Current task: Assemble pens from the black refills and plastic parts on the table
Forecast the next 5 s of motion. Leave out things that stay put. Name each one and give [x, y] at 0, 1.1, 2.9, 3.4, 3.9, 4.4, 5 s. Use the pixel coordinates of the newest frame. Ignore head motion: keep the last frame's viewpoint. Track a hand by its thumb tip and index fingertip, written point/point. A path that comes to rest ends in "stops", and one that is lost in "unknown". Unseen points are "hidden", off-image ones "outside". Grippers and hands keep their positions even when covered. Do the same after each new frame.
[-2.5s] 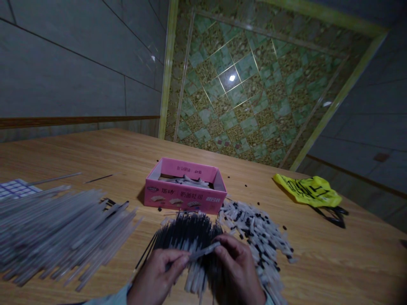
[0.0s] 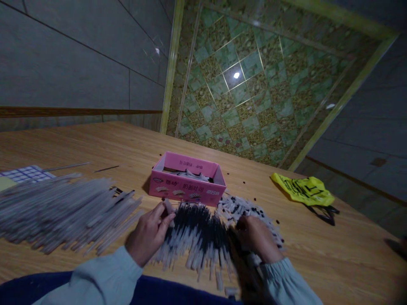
translucent pen barrel: [169, 210] [174, 215] [181, 214] [184, 218] [198, 235] [185, 219] [186, 220]
left hand: [172, 214]/[172, 216] [180, 215]/[179, 216] [181, 209]/[179, 210] [183, 214]/[182, 213] [200, 230]/[195, 228] [187, 224]/[186, 219] [195, 220]/[187, 218]
right hand: [239, 228]/[240, 230] [223, 258]/[212, 257] unknown

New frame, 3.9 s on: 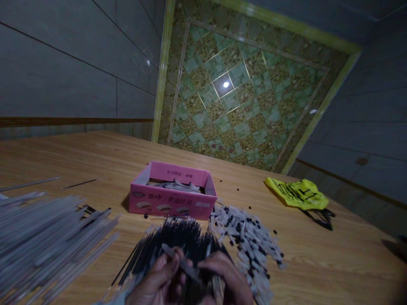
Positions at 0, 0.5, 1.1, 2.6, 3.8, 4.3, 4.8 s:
translucent pen barrel: [181, 263] [167, 242] [168, 244] [170, 248] stops
left hand: [183, 258]/[178, 254] [170, 248]/[168, 242] [178, 243]/[170, 241] [184, 246]/[175, 248] [185, 248]/[178, 251] stops
right hand: [207, 297]/[203, 268] [235, 242]/[230, 245] [209, 250]/[206, 242] [200, 262]/[200, 260] [200, 262]/[198, 267] [199, 263]/[197, 267] [199, 263]/[198, 271]

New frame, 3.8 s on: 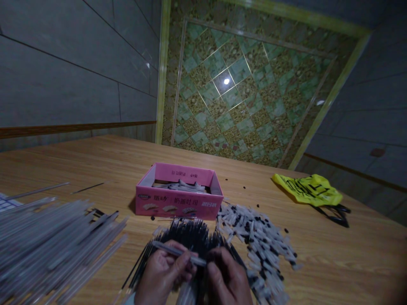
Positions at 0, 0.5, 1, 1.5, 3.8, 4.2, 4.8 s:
translucent pen barrel: [180, 253] [179, 252] [180, 252] [180, 250] [218, 278] [217, 281] [203, 273]
right hand: [209, 265]/[208, 270] [208, 266]/[207, 269] [209, 265]/[208, 274] [217, 254]/[217, 270] [224, 256]/[229, 254] [222, 257]/[225, 258] [230, 242]/[230, 235]

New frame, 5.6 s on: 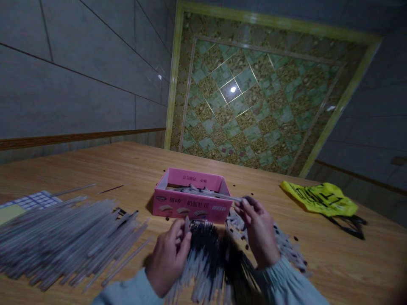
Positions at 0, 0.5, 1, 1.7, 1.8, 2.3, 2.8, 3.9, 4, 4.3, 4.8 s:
translucent pen barrel: [187, 227] [192, 239] [191, 238] [196, 249] [196, 249] [196, 250] [194, 248] [190, 243] [190, 243] [189, 242] [185, 236]
left hand: [190, 235]/[191, 234] [197, 244]/[197, 245] [193, 238]/[193, 238] [197, 237]/[198, 242] [197, 237]/[198, 243] [196, 236]/[197, 242] [193, 232]/[193, 239] [188, 228]/[190, 236] [188, 228]/[189, 236] [188, 228]/[190, 235] [183, 224]/[185, 231]
right hand: [242, 199]/[244, 199] [236, 232]/[235, 234] [230, 260]/[227, 253] [249, 260]/[240, 250] [249, 261]/[240, 252] [245, 258]/[241, 252] [223, 278]/[211, 273] outside/[197, 304] outside/[195, 304] outside outside/[191, 293]

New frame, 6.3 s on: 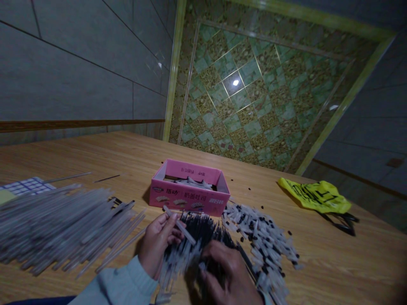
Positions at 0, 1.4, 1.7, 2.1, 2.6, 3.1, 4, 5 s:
translucent pen barrel: [180, 225] [180, 225] [180, 224] [183, 227] [177, 221] [176, 221] [183, 225] [187, 231]
left hand: [179, 215]/[180, 221] [175, 218]/[177, 218] [175, 220]/[177, 219] [178, 221]/[180, 220] [178, 225]/[180, 222] [174, 222]/[175, 219] [183, 226]/[182, 224] [192, 228]/[188, 229]
right hand: [204, 273]/[201, 267] [227, 259]/[222, 246] unknown

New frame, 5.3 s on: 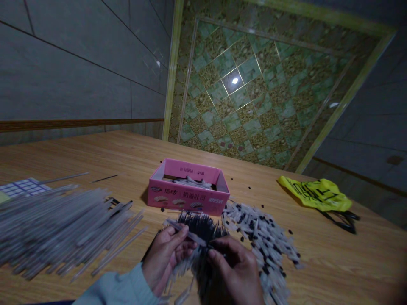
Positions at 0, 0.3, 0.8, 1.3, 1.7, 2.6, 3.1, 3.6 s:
translucent pen barrel: [187, 233] [188, 234] [189, 235] [187, 235] [187, 234] [188, 236] [178, 225] [181, 231]
left hand: [191, 229]/[187, 230] [191, 229]/[187, 229] [194, 232]/[187, 231] [193, 231]/[187, 230] [193, 231]/[187, 231] [194, 232]/[188, 231] [181, 222]/[184, 220] [184, 222]/[189, 224]
right hand: [213, 250]/[211, 249] [213, 251]/[210, 252] [215, 246]/[213, 257] [213, 247]/[214, 263] [211, 250]/[212, 259] [210, 249]/[211, 262] [173, 301]/[175, 299] unknown

